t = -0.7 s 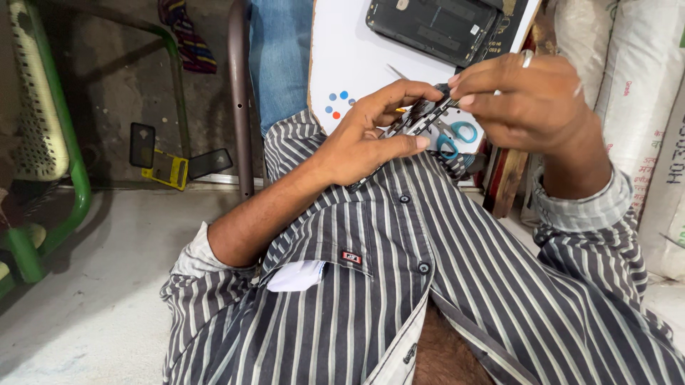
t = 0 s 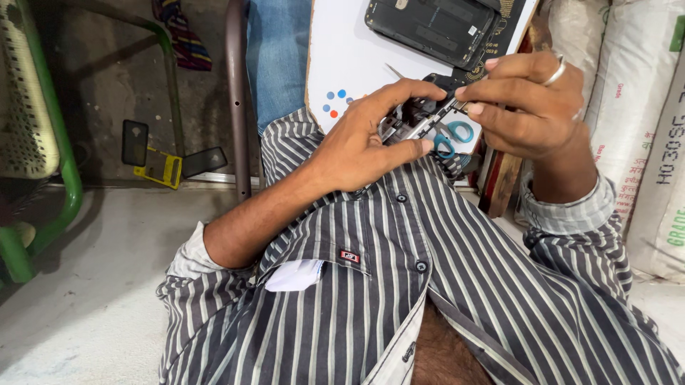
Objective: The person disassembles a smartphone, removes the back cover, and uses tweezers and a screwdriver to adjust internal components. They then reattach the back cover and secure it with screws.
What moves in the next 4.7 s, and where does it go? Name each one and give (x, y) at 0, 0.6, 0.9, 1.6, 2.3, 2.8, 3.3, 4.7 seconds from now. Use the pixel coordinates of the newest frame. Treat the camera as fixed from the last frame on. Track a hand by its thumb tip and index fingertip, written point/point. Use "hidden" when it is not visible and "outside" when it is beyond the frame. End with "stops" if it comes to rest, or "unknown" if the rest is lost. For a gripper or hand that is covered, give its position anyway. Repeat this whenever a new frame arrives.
black smartphone without back cover: (417, 125) (404, 106) (394, 66) (368, 58) (363, 60) (364, 55) (390, 44) (401, 38)
left hand: (427, 148)/(440, 96) (412, 120)/(424, 71) (377, 79)/(382, 3) (391, 111)/(346, 14) (391, 107)/(339, 13) (404, 100)/(343, 5) (427, 100)/outside (440, 89)/outside
right hand: (467, 92)/(471, 102) (443, 75)/(440, 63) (458, 66)/(472, 25) (377, 110)/(397, 94) (388, 58)/(387, 54) (396, 54)/(396, 58) (424, 49)/(430, 45) (439, 39)/(444, 36)

